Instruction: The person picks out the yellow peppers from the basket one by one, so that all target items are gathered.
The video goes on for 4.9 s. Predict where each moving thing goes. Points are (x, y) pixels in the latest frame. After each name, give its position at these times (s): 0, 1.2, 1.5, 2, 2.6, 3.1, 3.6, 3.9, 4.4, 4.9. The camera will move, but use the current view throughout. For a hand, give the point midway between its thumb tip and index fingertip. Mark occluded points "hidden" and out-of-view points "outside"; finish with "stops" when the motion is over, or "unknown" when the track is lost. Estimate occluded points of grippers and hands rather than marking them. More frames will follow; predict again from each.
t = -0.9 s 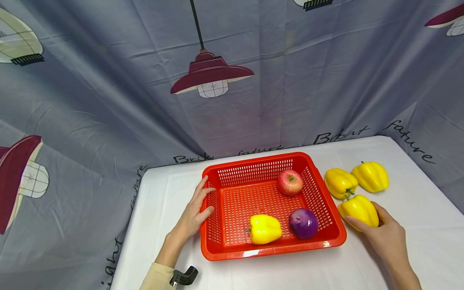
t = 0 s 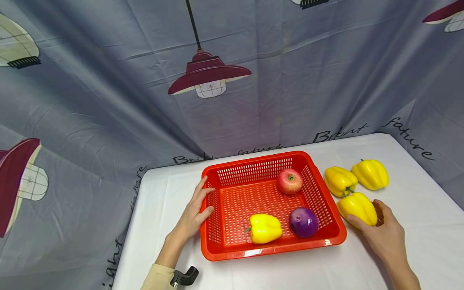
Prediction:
right hand: (371, 207) (343, 198) (324, 203) (308, 210) (292, 212) (281, 209) (275, 216) (271, 219) (273, 220) (268, 229)

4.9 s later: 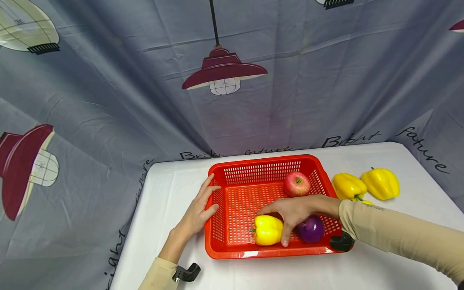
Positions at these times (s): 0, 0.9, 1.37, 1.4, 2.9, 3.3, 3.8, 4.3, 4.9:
yellow bell pepper: (270, 230) (269, 230) (268, 229) (268, 228) (295, 198) (314, 198) (346, 199) (374, 206) (408, 215)
right hand: (273, 232) (267, 236) (268, 236) (268, 235) (294, 200) (314, 194) (349, 195) (377, 200) (414, 206)

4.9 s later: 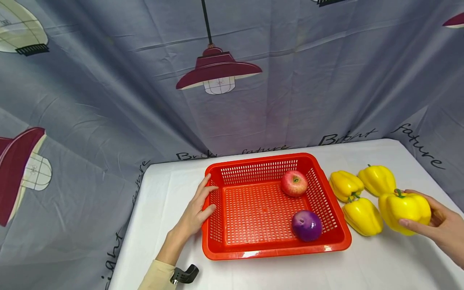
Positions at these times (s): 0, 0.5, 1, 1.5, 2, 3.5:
yellow bell pepper: (405, 212) (411, 219) (405, 220) (401, 216) (399, 215) (395, 212)
right hand: (410, 202) (418, 207) (411, 210) (407, 207) (409, 206) (404, 193)

